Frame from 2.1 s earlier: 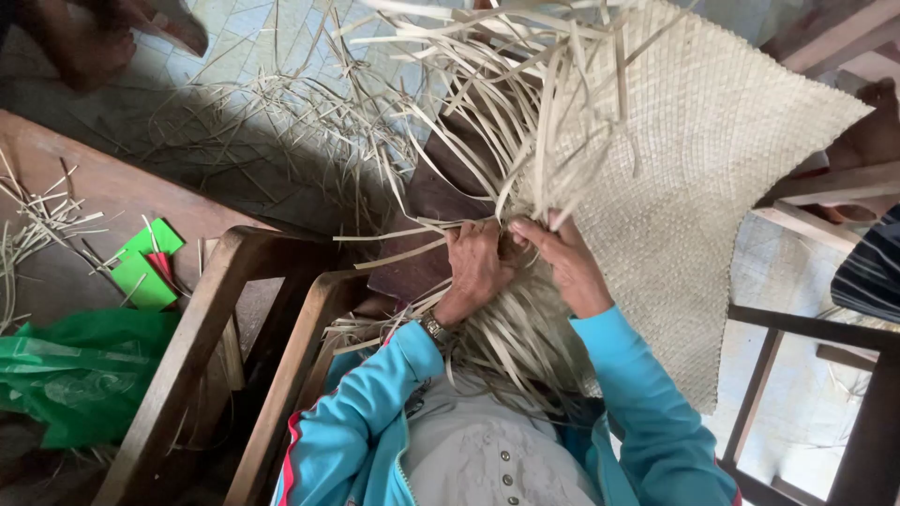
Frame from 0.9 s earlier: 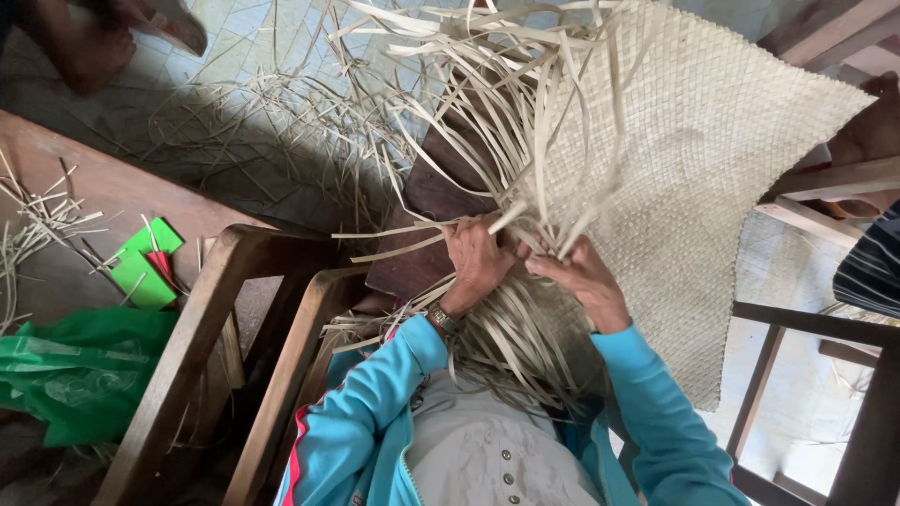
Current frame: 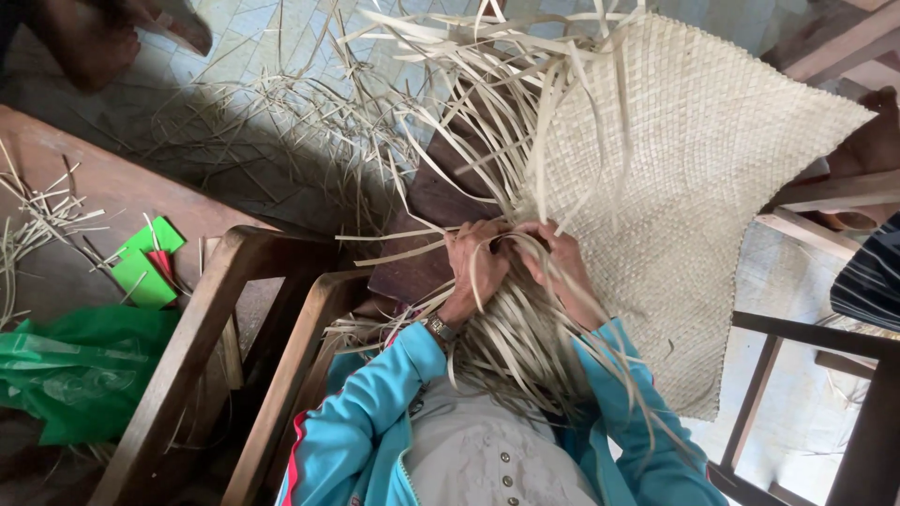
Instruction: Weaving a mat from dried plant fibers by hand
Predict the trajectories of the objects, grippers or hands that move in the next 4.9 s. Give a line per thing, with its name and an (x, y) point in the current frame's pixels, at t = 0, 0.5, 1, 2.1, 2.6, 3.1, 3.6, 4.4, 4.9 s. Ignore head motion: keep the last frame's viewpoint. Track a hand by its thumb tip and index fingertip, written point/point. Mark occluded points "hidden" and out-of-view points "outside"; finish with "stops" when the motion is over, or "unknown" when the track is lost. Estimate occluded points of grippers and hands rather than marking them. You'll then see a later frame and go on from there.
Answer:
left hand: (509, 242)/(509, 233) (507, 239)/(504, 234) (504, 240)/(496, 244) (489, 255)/(484, 264) (489, 256)/(489, 265) (493, 252)/(496, 255) (503, 261)/(501, 257) (499, 253)/(496, 250) (503, 248)/(500, 249)
right hand: (538, 230)/(514, 230) (518, 256)/(520, 226) (540, 292)/(537, 271) (506, 324)/(480, 317) (511, 252)/(496, 235) (508, 274)/(505, 270) (506, 276)/(493, 275) (495, 242)/(499, 231) (516, 277)/(521, 281)

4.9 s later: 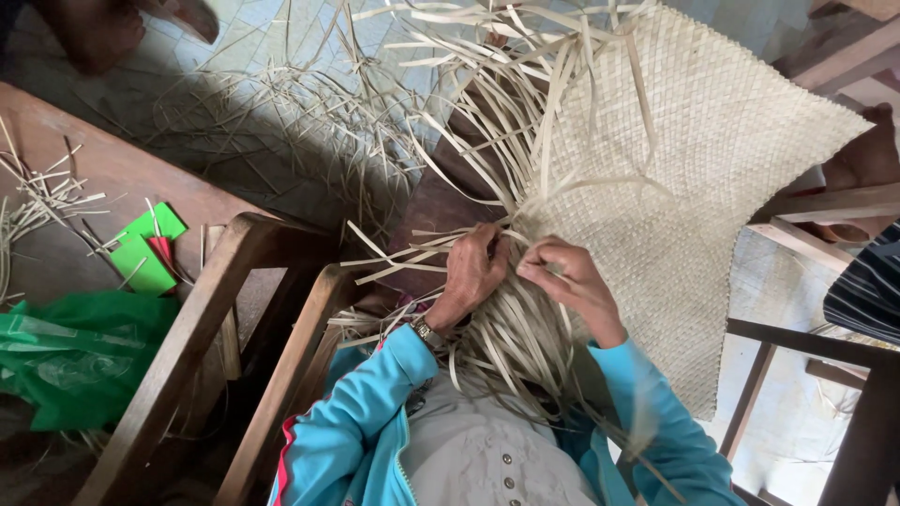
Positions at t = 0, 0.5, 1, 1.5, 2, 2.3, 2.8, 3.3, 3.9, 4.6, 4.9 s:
left hand: (506, 242)/(503, 243) (509, 243)/(506, 246) (511, 247)/(502, 246) (505, 242)/(500, 250) (512, 239)/(510, 238) (514, 243)/(510, 242) (524, 238)/(512, 242) (519, 233)/(509, 242) (516, 235)/(506, 249) (514, 225)/(501, 234) (516, 227)/(497, 237)
right hand: (519, 270)/(524, 274) (515, 252)/(499, 257) (519, 225)/(516, 224) (524, 239)/(524, 242) (542, 248)/(557, 275) (528, 249)/(544, 254) (521, 217)/(526, 212) (538, 243)/(544, 239) (576, 221)/(563, 224) (523, 245)/(525, 241) (487, 323)/(489, 307)

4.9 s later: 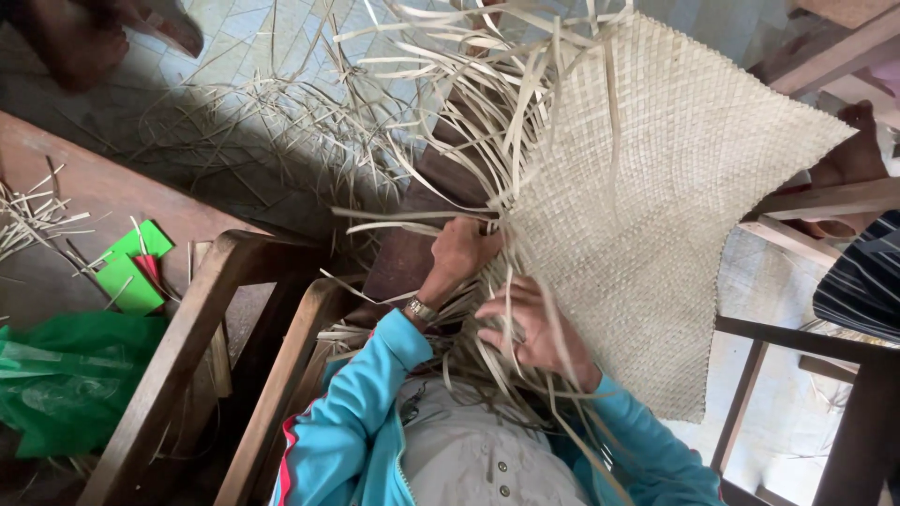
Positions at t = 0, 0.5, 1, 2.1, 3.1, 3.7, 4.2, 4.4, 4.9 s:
partly woven straw mat with loose fiber ends: (629, 205) (625, 195) (629, 181) (668, 126) (752, 155) (683, 127) (633, 167) (614, 156) (629, 189)
left hand: (505, 235)/(487, 245) (468, 253)/(472, 245) (452, 232)/(445, 234) (536, 146)/(534, 105) (527, 197)/(518, 202) (544, 113)/(551, 73) (468, 199)/(473, 187) (448, 179)/(421, 144) (482, 237)/(473, 230)
right hand: (478, 335)/(479, 318) (592, 300)/(593, 286) (732, 284)/(752, 275) (741, 247)/(744, 256) (782, 343)/(797, 352) (783, 304)/(798, 311) (735, 293)/(741, 292) (756, 301)/(781, 289) (589, 205)/(583, 199)

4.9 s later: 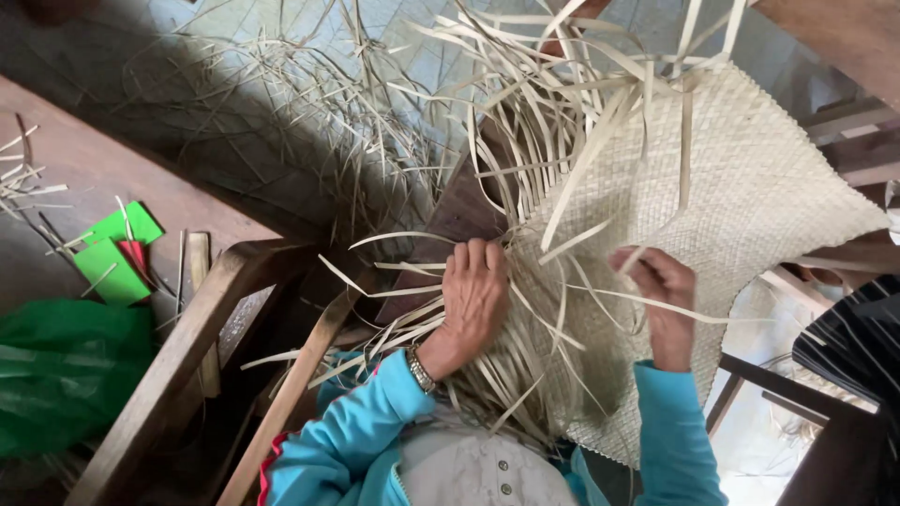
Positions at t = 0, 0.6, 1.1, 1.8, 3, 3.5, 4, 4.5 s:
partly woven straw mat with loose fiber ends: (664, 242) (670, 237) (676, 237) (674, 251) (686, 248) (690, 250) (686, 244) (687, 242)
left hand: (500, 266)/(492, 260) (491, 254)/(483, 260) (489, 258)/(483, 262) (492, 268)/(486, 268) (487, 278)/(483, 272) (499, 285)/(494, 269) (501, 280)/(498, 270) (503, 268)/(505, 272)
right hand: (622, 256)/(615, 247) (533, 265)/(532, 254) (530, 267)/(515, 261) (544, 286)/(531, 271) (561, 239)/(557, 232) (547, 272)/(536, 270) (529, 273)/(517, 246) (526, 292)/(523, 290)

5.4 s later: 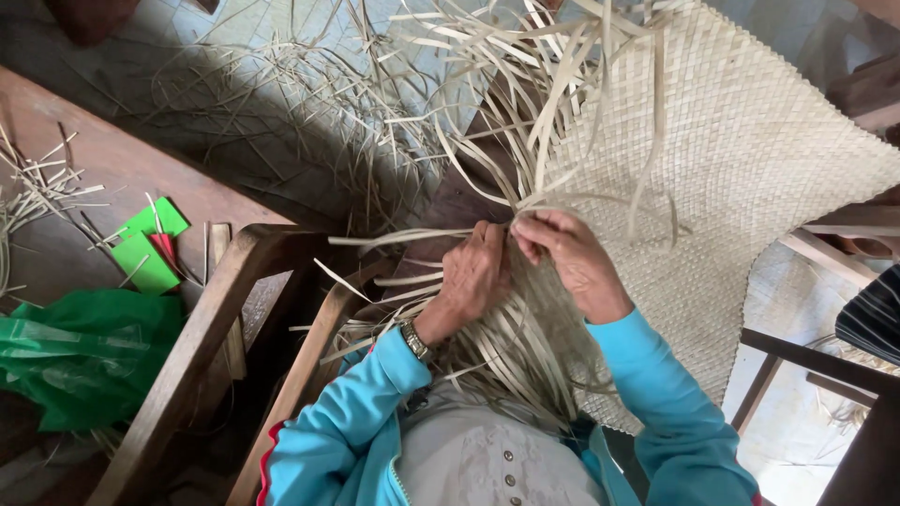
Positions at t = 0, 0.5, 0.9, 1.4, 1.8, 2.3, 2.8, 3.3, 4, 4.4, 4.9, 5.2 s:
left hand: (502, 263)/(498, 250) (498, 247)/(498, 243) (505, 241)/(499, 239) (508, 256)/(501, 246) (511, 250)/(503, 248) (511, 243)/(513, 235) (520, 245)/(513, 244) (517, 239)/(512, 238) (521, 236)/(500, 256) (513, 251)/(514, 234) (517, 240)/(510, 236) (518, 229)/(510, 239)
right hand: (515, 219)/(515, 237) (523, 253)/(511, 247) (538, 258)/(531, 243) (514, 229)/(513, 237) (517, 241)/(516, 223) (546, 252)/(547, 270) (517, 226)/(523, 245) (515, 218)/(520, 221) (796, 278)/(718, 355) (526, 241)/(528, 221) (516, 250)/(523, 253) (473, 301)/(490, 309)

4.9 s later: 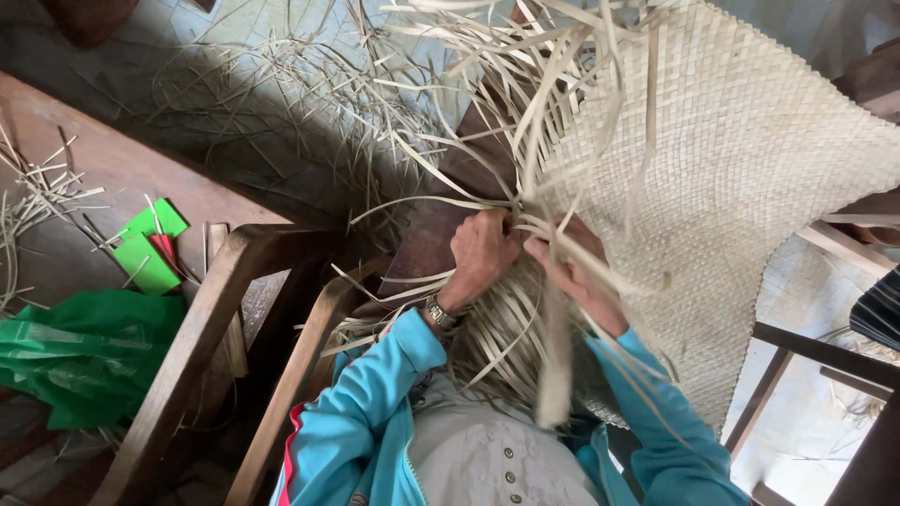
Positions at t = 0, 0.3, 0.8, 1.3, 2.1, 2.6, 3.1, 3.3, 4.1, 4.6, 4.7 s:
left hand: (518, 234)/(511, 230) (519, 223)/(512, 233) (523, 217)/(510, 227) (513, 235)/(498, 236) (492, 249)/(490, 241) (493, 246)/(492, 231) (488, 237)/(497, 237) (498, 235)/(501, 239) (501, 237)/(503, 234) (507, 247)/(501, 240) (504, 247)/(500, 240)
right hand: (516, 247)/(522, 250) (473, 300)/(490, 308) (447, 304)/(460, 300) (457, 328)/(445, 304) (630, 250)/(620, 223) (518, 238)/(500, 218) (515, 259)/(510, 258) (514, 269)/(506, 265) (509, 251)/(509, 265) (506, 227)/(506, 236) (510, 228)/(510, 237)

